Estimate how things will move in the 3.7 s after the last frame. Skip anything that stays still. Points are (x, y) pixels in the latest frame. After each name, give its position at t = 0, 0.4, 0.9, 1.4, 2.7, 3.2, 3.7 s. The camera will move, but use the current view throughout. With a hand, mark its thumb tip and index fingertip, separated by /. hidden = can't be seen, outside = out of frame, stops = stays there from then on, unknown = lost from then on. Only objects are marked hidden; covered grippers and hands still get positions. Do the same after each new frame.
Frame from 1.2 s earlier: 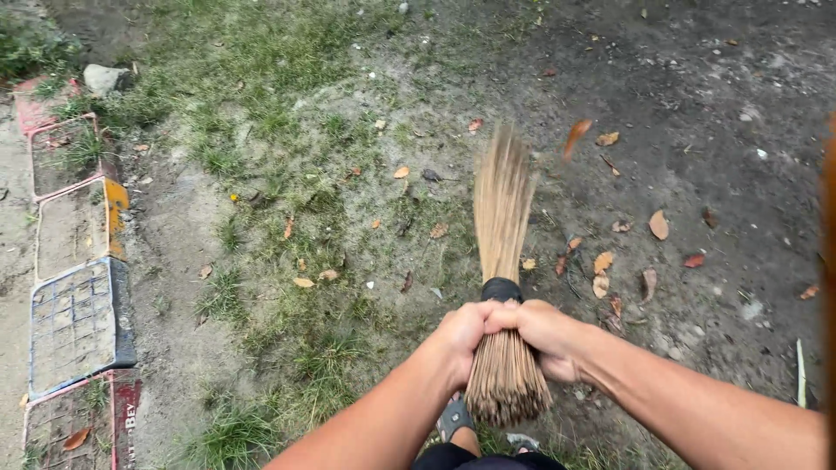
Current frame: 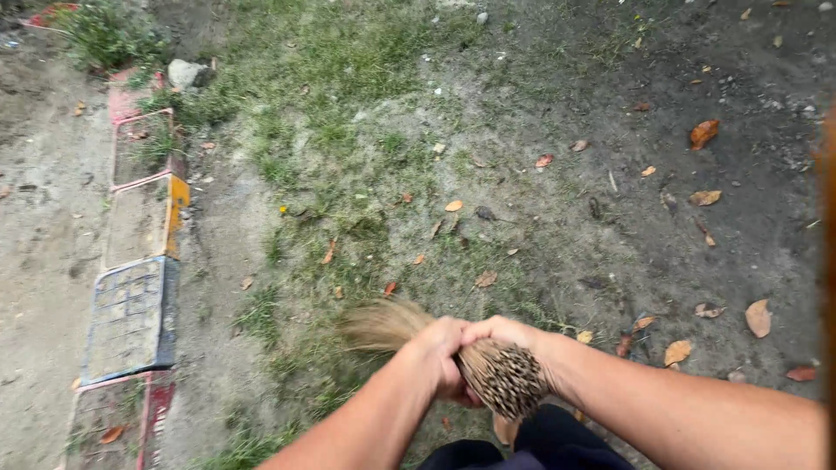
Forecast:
stick broom with black band: (447, 347) (519, 248) (566, 219) (548, 251) (316, 240) (301, 178) (334, 127)
left hand: (480, 332)/(500, 340) (549, 261)/(564, 266) (577, 232)/(598, 241) (557, 230)/(592, 228) (338, 221)/(352, 221) (324, 171)/(336, 177) (338, 140)/(348, 146)
right hand: (466, 340)/(457, 362) (529, 277)/(519, 289) (561, 238)/(553, 256) (543, 230)/(540, 254) (321, 221)/(316, 243) (313, 185)/(306, 201) (320, 145)/(318, 156)

